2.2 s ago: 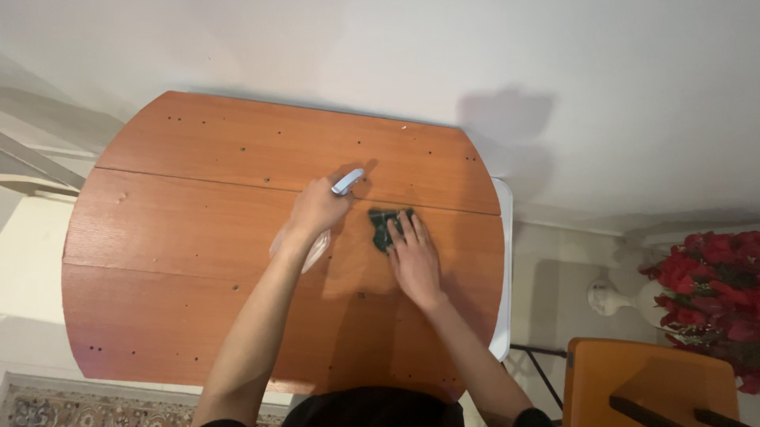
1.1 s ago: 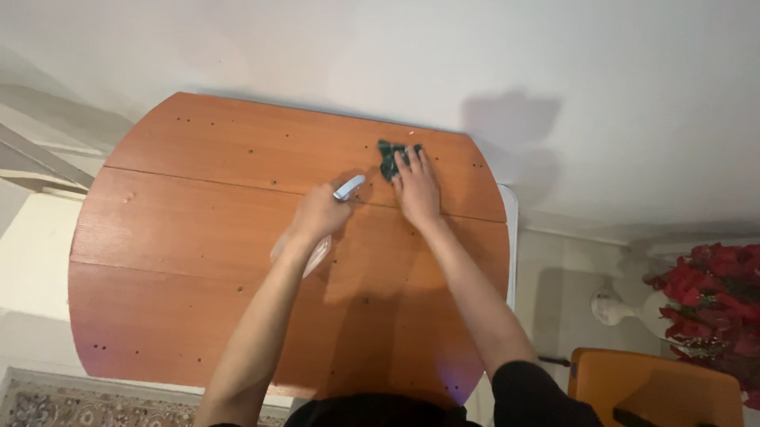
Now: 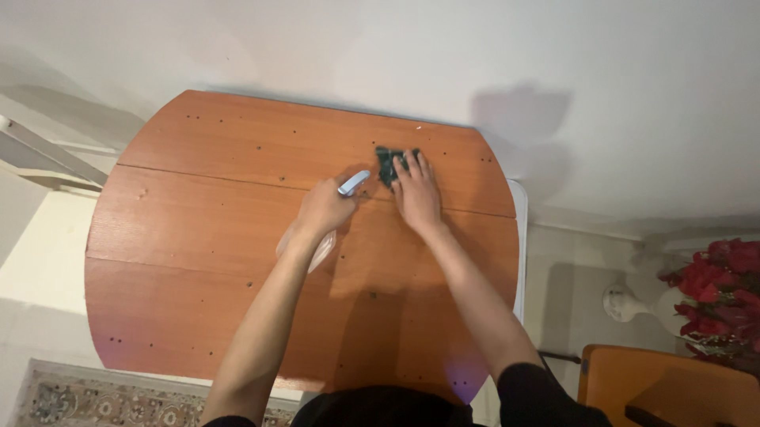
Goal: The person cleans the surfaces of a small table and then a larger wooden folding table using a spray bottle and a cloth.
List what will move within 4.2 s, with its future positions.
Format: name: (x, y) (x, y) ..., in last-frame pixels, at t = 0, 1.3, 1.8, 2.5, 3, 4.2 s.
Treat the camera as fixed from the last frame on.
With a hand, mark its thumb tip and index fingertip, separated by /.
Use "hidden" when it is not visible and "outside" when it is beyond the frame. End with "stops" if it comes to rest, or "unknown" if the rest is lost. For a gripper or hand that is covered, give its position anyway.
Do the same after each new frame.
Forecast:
clear spray bottle with pale blue trigger: (322, 225) (316, 224) (314, 226) (306, 227) (299, 225) (291, 230)
dark green cloth: (395, 165) (387, 234) (390, 161) (381, 183) (370, 236) (367, 168)
left hand: (355, 192)/(358, 175) (346, 191)/(352, 176) (345, 191)/(352, 170) (340, 197)/(343, 172) (336, 193)/(334, 175) (322, 192)/(332, 170)
right hand: (395, 181)/(396, 159) (388, 256)/(387, 229) (390, 179)/(391, 155) (383, 202)/(383, 176) (375, 257)/(370, 230) (370, 186)/(369, 160)

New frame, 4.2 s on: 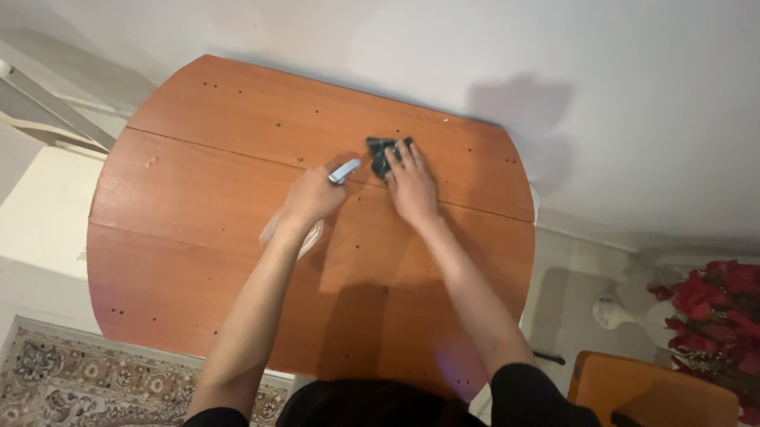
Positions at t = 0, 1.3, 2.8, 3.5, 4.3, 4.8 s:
clear spray bottle with pale blue trigger: (308, 215) (302, 214) (282, 207) (283, 221) (263, 214) (248, 204)
dark green cloth: (387, 157) (387, 117) (346, 218) (366, 137) (358, 157) (333, 226)
left hand: (342, 179)/(355, 156) (344, 177)/(343, 160) (326, 177)/(328, 153) (316, 188)/(327, 163) (303, 180)/(311, 155) (292, 170)/(302, 146)
right hand: (388, 175)/(390, 149) (382, 136)/(386, 110) (352, 238)/(348, 211) (364, 156)/(365, 130) (360, 178)/(358, 151) (336, 249)/(333, 222)

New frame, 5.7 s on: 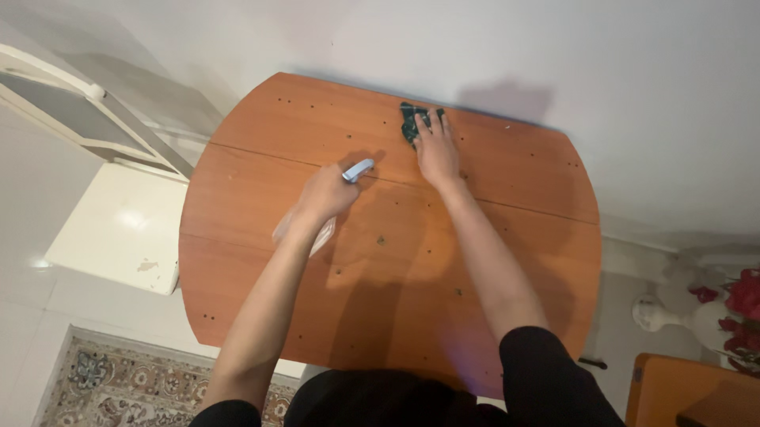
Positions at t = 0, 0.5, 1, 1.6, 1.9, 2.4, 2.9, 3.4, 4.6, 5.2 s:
clear spray bottle with pale blue trigger: (321, 212) (316, 207) (309, 202) (300, 209) (299, 210) (299, 207) (300, 205) (298, 207) (298, 202) (294, 202)
dark green cloth: (420, 122) (407, 156) (385, 231) (391, 149) (401, 116) (381, 168) (363, 220) (374, 158) (362, 197) (364, 151)
left hand: (363, 176)/(367, 159) (350, 173)/(358, 152) (342, 173)/(348, 151) (332, 175)/(336, 163) (329, 179)/(335, 163) (331, 176)/(334, 164) (330, 176)/(335, 164) (330, 175)/(335, 161) (329, 171)/(337, 153) (331, 169)/(335, 148)
right hand: (417, 140)/(419, 116) (407, 176)/(407, 151) (389, 254)/(384, 227) (390, 168)/(389, 144) (396, 136)/(397, 112) (382, 189)/(379, 163) (371, 243)/(361, 218) (380, 177)/(371, 153) (371, 218)/(361, 193) (369, 171)/(361, 147)

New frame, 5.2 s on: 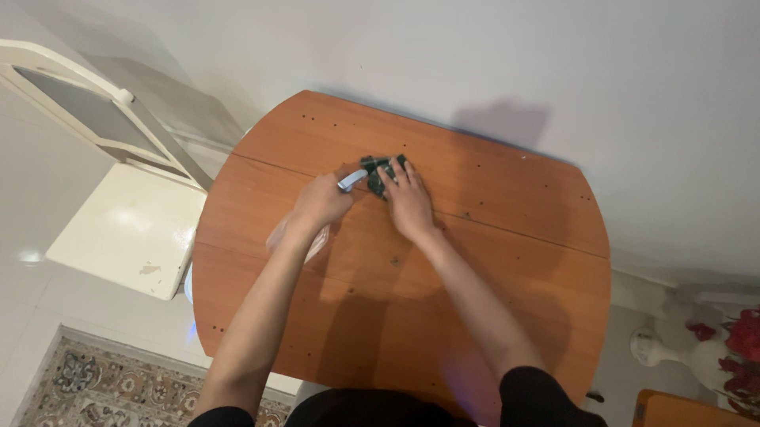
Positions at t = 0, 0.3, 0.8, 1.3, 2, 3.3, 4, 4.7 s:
clear spray bottle with pale blue trigger: (313, 221) (311, 222) (306, 217) (305, 218) (297, 221) (287, 222) stops
dark green cloth: (382, 173) (390, 139) (381, 162) (356, 231) (383, 147) (362, 189) (377, 132) (348, 220)
left hand: (352, 190)/(357, 170) (345, 191)/(354, 167) (351, 184)/(350, 172) (340, 188)/(346, 164) (333, 191)/(341, 168) (329, 191)/(329, 175) (333, 191)/(327, 186) (322, 189)/(327, 173)
right hand: (386, 193)/(379, 169) (390, 158)/(389, 134) (381, 183)/(379, 157) (365, 252)/(354, 226) (385, 163)/(378, 142) (375, 208)/(358, 184) (379, 149)/(374, 125) (365, 242)/(346, 214)

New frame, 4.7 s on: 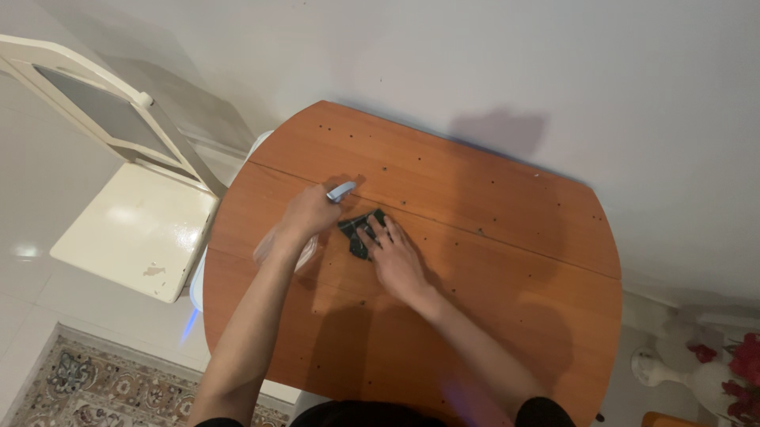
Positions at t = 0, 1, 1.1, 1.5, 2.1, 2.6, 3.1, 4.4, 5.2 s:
clear spray bottle with pale blue trigger: (302, 229) (300, 219) (299, 221) (295, 219) (292, 224) (295, 218) (300, 211) (287, 209) (281, 208)
dark green cloth: (362, 231) (379, 152) (372, 167) (344, 234) (371, 165) (379, 151) (347, 221) (365, 162) (344, 181)
left hand: (340, 200)/(345, 184) (323, 192)/(328, 183) (320, 191)/(328, 186) (315, 188)/(323, 181) (315, 191)/(320, 187) (315, 187)/(323, 181) (318, 182)/(326, 176) (306, 175)/(309, 173) (298, 171)/(300, 166)
right hand: (379, 254)/(361, 225) (383, 172)/(377, 146) (379, 187)/(371, 162) (369, 256)/(344, 232) (378, 183)/(367, 160) (382, 170)/(377, 147) (362, 244)/(346, 218) (373, 182)/(362, 155) (362, 199)/(340, 175)

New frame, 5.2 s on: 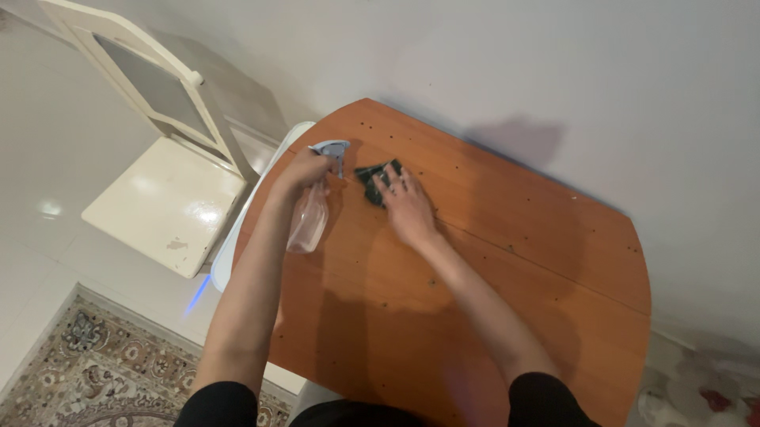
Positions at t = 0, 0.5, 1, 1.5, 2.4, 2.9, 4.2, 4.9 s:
clear spray bottle with pale blue trigger: (315, 200) (308, 201) (311, 193) (308, 195) (304, 194) (302, 196) (299, 195) (293, 196)
dark green cloth: (379, 181) (408, 131) (369, 187) (366, 179) (370, 159) (338, 207) (363, 157) (343, 179)
left hand: (336, 166)/(338, 161) (329, 166)/(333, 159) (334, 160)/(336, 151) (329, 161)/(332, 151) (327, 161)/(329, 153) (325, 161)/(329, 154) (319, 162)/(322, 160) (314, 162)/(319, 161)
right hand: (395, 201)/(376, 175) (407, 151)/(405, 125) (379, 205)/(369, 181) (384, 200)/(362, 175) (379, 178)/(369, 152) (357, 234)/(335, 204) (371, 176)/(360, 150) (356, 203)/(340, 177)

